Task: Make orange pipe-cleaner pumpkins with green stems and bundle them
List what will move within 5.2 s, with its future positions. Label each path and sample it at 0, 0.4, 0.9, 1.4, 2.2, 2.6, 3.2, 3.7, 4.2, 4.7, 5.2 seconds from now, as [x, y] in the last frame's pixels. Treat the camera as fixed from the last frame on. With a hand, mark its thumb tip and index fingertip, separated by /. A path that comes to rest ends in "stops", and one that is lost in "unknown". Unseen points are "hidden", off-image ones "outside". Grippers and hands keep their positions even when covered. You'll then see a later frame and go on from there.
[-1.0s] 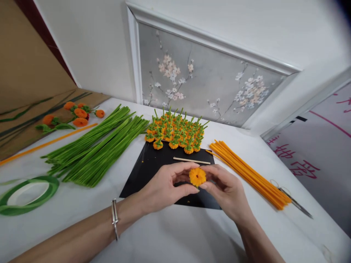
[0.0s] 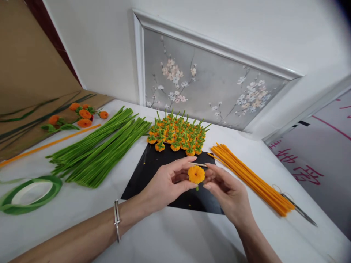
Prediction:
orange pipe-cleaner pumpkin with green stem: [196, 175] [196, 178] [194, 175] [193, 176] [202, 160] [195, 163] [200, 170] [195, 171] stops
left hand: [197, 185]/[198, 160] [199, 185]/[202, 170] [197, 182]/[199, 165] [192, 182]/[196, 161] [194, 167]/[196, 152] [197, 169]/[198, 151] [196, 174]/[196, 165] [189, 173]/[194, 170] [189, 173]/[195, 173] [193, 174]/[199, 175] [191, 173]/[197, 166]
right hand: [205, 183]/[205, 166] [203, 182]/[198, 177] [203, 181]/[195, 171] [203, 173]/[199, 173] [197, 167]/[191, 175] [200, 173]/[198, 176] [203, 176]/[202, 168] [200, 178]/[194, 168] [200, 175]/[198, 175] [199, 176]/[199, 176] [198, 175]/[199, 162]

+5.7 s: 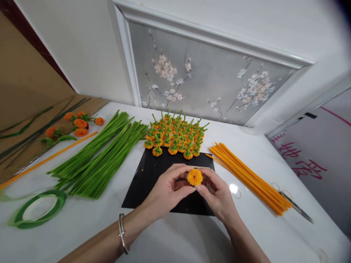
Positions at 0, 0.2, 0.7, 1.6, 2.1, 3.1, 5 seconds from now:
orange pipe-cleaner pumpkin with green stem: [195, 178] [192, 180] [191, 181] [192, 188] [191, 183] [188, 176] [163, 148]
left hand: [194, 188]/[197, 171] [194, 189]/[197, 173] [194, 188]/[198, 175] [191, 194]/[200, 184] [189, 191]/[197, 177] [184, 183]/[187, 160] unknown
right hand: [196, 185]/[195, 173] [195, 186]/[194, 174] [200, 183]/[196, 183] [198, 190]/[191, 190] [196, 194]/[194, 183] [191, 187]/[189, 173] [168, 161]/[163, 148]

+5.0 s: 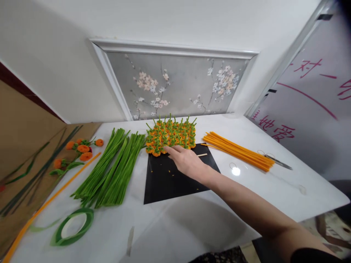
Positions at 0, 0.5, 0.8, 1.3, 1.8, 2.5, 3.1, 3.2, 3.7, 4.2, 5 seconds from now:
orange pipe cleaner: hidden hidden hidden hidden hidden [232, 153] [206, 179] [204, 187] [201, 191] [194, 195] [168, 208]
orange pipe cleaner: hidden hidden hidden hidden hidden [233, 153] [207, 178] [205, 186] [203, 190] [200, 192] [213, 165]
right hand: [171, 156]/[164, 147] [201, 198]/[190, 200] [220, 206]/[207, 205] [233, 164]/[227, 164] [229, 149]/[227, 150] [229, 146]/[225, 147] [205, 177]/[206, 185] [200, 177]/[199, 181] [188, 166]/[187, 163] [190, 162]/[189, 158] [192, 156]/[190, 159]

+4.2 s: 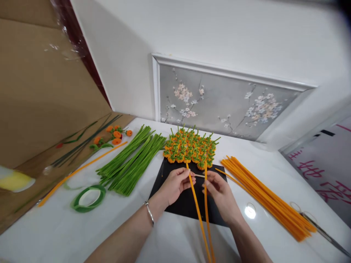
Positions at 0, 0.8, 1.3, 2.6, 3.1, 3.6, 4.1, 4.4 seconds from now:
orange pipe cleaner: [200, 218] [171, 218] [172, 214] [170, 217] [170, 213] [168, 224] stops
orange pipe cleaner: [207, 218] [231, 194] [232, 210] [235, 211] [233, 210] [237, 214] [239, 213] [235, 201]
left hand: [193, 170]/[193, 176] [194, 175]/[196, 174] [199, 178]/[200, 183] [197, 172]/[197, 186] [200, 179]/[200, 186] [195, 186]/[200, 193] stops
right hand: [205, 180]/[204, 175] [209, 175]/[205, 177] [202, 180]/[200, 182] [205, 183]/[193, 181] [205, 183]/[196, 178] [199, 184]/[200, 186] [200, 185]/[197, 187] [203, 186]/[199, 189]

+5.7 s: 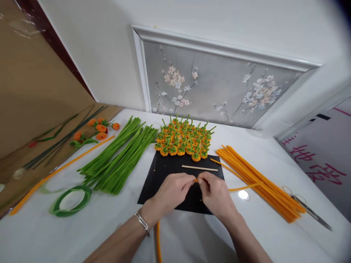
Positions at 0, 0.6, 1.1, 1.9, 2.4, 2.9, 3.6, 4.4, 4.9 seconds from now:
orange pipe cleaner: [158, 225] [157, 215] [158, 211] [156, 218] [157, 220] [158, 219] hidden hidden [147, 227]
orange pipe cleaner: [233, 190] [230, 181] [232, 183] [233, 170] [234, 190] [232, 183] [240, 199] [242, 217] [247, 201]
left hand: [191, 181]/[195, 188] [192, 180]/[193, 186] [193, 177]/[195, 181] [195, 186]/[193, 196] [194, 181]/[195, 185] [195, 183]/[195, 192] unknown
right hand: [202, 179]/[197, 183] [201, 178]/[193, 179] [202, 177]/[197, 181] [203, 180]/[197, 183] [204, 178]/[197, 179] [204, 178]/[197, 181] [199, 183]/[198, 192] [197, 179]/[196, 191] [205, 177]/[205, 184]

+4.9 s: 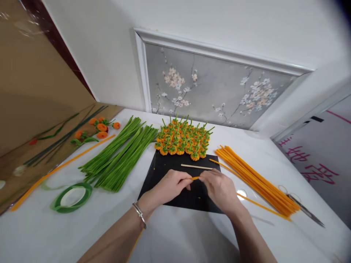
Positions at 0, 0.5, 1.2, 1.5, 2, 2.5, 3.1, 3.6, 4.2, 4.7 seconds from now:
orange pipe cleaner: [147, 223] [212, 163] [217, 177] [214, 174] [205, 181] [243, 189] [225, 199] [224, 197] [214, 204] [217, 203]
orange pipe cleaner: [244, 198] [286, 221] [283, 221] [280, 220] [284, 219] outside outside [299, 262] [281, 246] [280, 247]
thin wooden stick: [199, 167] [199, 167] [199, 167] [195, 166] [188, 173] [200, 178] [203, 209] [217, 202] [200, 186] [207, 180]
left hand: [191, 180]/[192, 189] [175, 161]/[178, 158] [190, 167]/[188, 175] [182, 162]/[184, 162] [185, 167]/[186, 168] [193, 176]/[193, 179] [197, 192]/[187, 204] [198, 202]/[190, 208] [188, 187]/[190, 191] [186, 186]/[189, 189]
right hand: [204, 175]/[203, 183] [232, 168]/[231, 173] [196, 173]/[192, 168] [201, 168]/[199, 165] [197, 171]/[195, 174] [222, 185]/[220, 179] [200, 193]/[192, 197] [197, 191]/[189, 191] [194, 194]/[186, 198] [196, 193]/[186, 188]

